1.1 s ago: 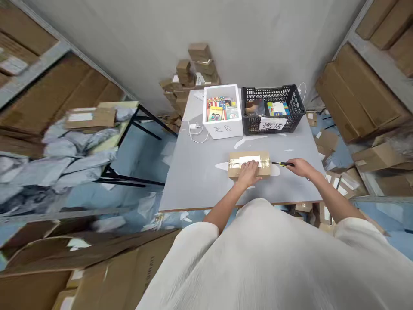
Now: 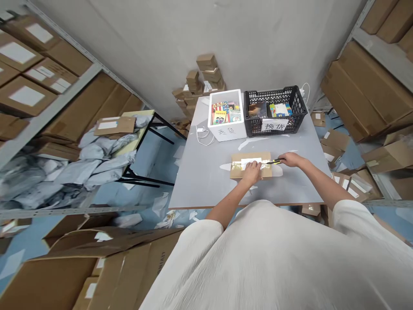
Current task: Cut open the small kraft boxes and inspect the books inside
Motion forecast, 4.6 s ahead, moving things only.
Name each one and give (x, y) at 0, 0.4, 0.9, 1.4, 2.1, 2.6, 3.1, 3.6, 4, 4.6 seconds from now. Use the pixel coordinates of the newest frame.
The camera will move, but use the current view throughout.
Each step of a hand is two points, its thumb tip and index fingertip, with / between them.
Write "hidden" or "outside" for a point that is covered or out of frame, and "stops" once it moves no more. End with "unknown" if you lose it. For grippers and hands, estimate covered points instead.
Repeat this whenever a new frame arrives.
black and yellow utility knife: (277, 161) (283, 166) (284, 170) (284, 170) (285, 172) (285, 170) (283, 171) (280, 169) (287, 164) (263, 154)
left hand: (261, 179)/(261, 165) (261, 179)/(262, 165) (261, 179)/(262, 166) (262, 179)/(263, 166) (262, 179)/(264, 165) (262, 169)/(263, 160) (260, 164)/(263, 154) (261, 164)/(262, 153) (261, 164)/(261, 153) (251, 177)/(249, 166)
right hand: (279, 162)/(279, 163) (279, 170)/(282, 171) (279, 170)/(282, 173) (279, 171)/(283, 174) (280, 173)/(283, 176) (282, 169)/(284, 171) (284, 173)/(280, 168) (281, 173)/(278, 166) (288, 169)/(288, 161) (264, 158)/(261, 154)

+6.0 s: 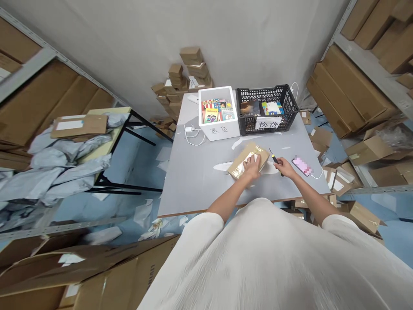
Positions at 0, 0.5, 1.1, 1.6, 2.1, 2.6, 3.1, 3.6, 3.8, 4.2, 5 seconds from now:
black and yellow utility knife: (276, 159) (276, 160) (271, 157) (273, 160) (281, 161) (274, 164) (276, 154) (278, 158) (282, 162) (285, 168) (279, 172)
left hand: (259, 174)/(259, 156) (261, 174)/(261, 161) (259, 174)/(261, 161) (259, 175)/(261, 162) (258, 164)/(258, 153) (254, 162)/(256, 150) (255, 161)/(256, 150) (252, 165)/(253, 155) (251, 175)/(250, 162) (251, 177)/(249, 161) (235, 167)/(229, 157)
right hand: (273, 163)/(275, 162) (275, 162)/(278, 162) (276, 156)/(273, 157) (274, 163)/(277, 165) (278, 161)/(281, 163) (277, 168)/(272, 162) (279, 160)/(277, 154) (279, 163)/(278, 159) (281, 166)/(282, 164) (283, 174)/(285, 172) (267, 158)/(266, 154)

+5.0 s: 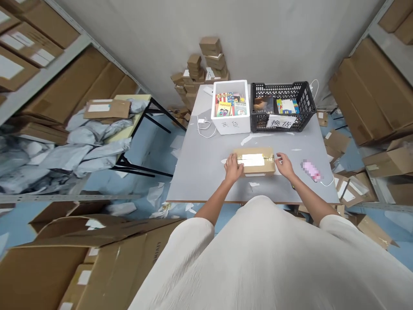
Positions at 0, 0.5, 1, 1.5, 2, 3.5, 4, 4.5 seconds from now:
left hand: (242, 164)/(237, 153) (243, 164)/(232, 149) (242, 166)/(239, 154) (239, 163)/(242, 160) (246, 181)/(253, 170) (241, 177)/(242, 152) stops
right hand: (276, 159)/(275, 155) (273, 157)/(275, 149) (267, 149)/(266, 144) (267, 152)/(266, 147) (260, 161)/(265, 148) (285, 162)/(290, 155) (252, 164)/(252, 159) (247, 171)/(245, 165)

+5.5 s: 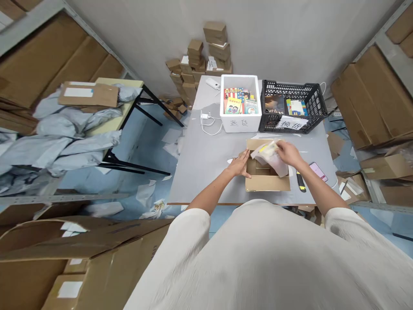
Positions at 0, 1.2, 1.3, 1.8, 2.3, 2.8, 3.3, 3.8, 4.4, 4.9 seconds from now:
small kraft box with white label: (267, 169) (260, 169) (260, 168) (261, 162) (261, 162) (260, 164) (244, 154) (216, 151) stops
small yellow and pink book: (267, 152) (293, 166) (294, 166) stops
translucent white wrapping bag: (271, 157) (293, 165) (294, 165) (297, 167) (297, 167) (297, 167) (297, 167) (297, 167) (297, 167) (300, 166)
left hand: (252, 178)/(250, 150) (248, 177)/(248, 156) (248, 176)/(248, 158) (263, 179)/(262, 170) (252, 170)/(254, 162) (262, 169)/(263, 169) (241, 162)/(246, 159) (218, 163)/(223, 150) (256, 165)/(264, 156) (277, 173)/(281, 168)
right hand: (276, 150)/(274, 146) (298, 165)/(298, 163) (299, 164)/(299, 161) (288, 162)/(283, 164) (291, 160)/(283, 161) (277, 172)/(280, 164) (259, 162)/(265, 154) (232, 158)/(235, 150) (276, 166)/(276, 161) (298, 176)/(297, 171)

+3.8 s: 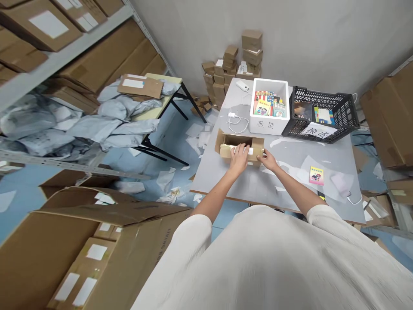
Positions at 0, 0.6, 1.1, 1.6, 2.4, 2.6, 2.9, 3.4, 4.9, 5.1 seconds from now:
small yellow and pink book: (316, 176) (316, 176) (319, 175) (315, 174) (314, 174) (315, 172) (310, 171) (307, 174) stops
translucent white wrapping bag: (319, 177) (319, 177) (322, 174) (320, 170) (316, 170) (310, 167) (297, 166) (287, 169) (246, 144) (244, 145)
left hand: (243, 159)/(249, 147) (279, 166)/(288, 159) (297, 177)/(302, 173) (303, 178)/(306, 176) (301, 178)/(302, 177) (296, 173)/(297, 171) (282, 168)/(284, 168) (278, 169)/(279, 170) (241, 145)/(244, 144) (240, 147)/(243, 146)
right hand: (256, 156)/(259, 149) (298, 170)/(297, 166) (318, 184)/(317, 180) (315, 180)/(316, 176) (318, 177)/(314, 176) (320, 176)/(316, 174) (315, 175)/(311, 173) (286, 173)/(285, 166) (249, 148)/(245, 141) (248, 153)/(243, 146)

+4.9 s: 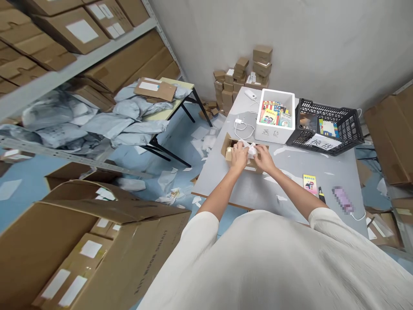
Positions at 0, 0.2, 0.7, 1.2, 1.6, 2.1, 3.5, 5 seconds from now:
small yellow and pink book: (310, 184) (310, 184) (310, 184) (310, 184) (310, 184) (310, 181) (302, 184) (294, 170)
translucent white wrapping bag: (252, 151) (250, 151) (249, 151) (246, 148) stops
left hand: (246, 151)/(249, 151) (245, 153)/(248, 152) (248, 159)/(252, 155) (247, 161)/(251, 154) (268, 166)/(274, 160) (297, 183)/(303, 179) (295, 189)/(296, 183) (296, 172)/(295, 174)
right hand: (254, 155)/(251, 147) (252, 159)/(248, 153) (252, 161)/(250, 153) (254, 163)/(250, 155) (273, 167)/(270, 160) (306, 186)/(304, 181) (307, 192)/(305, 187) (297, 179)/(293, 177)

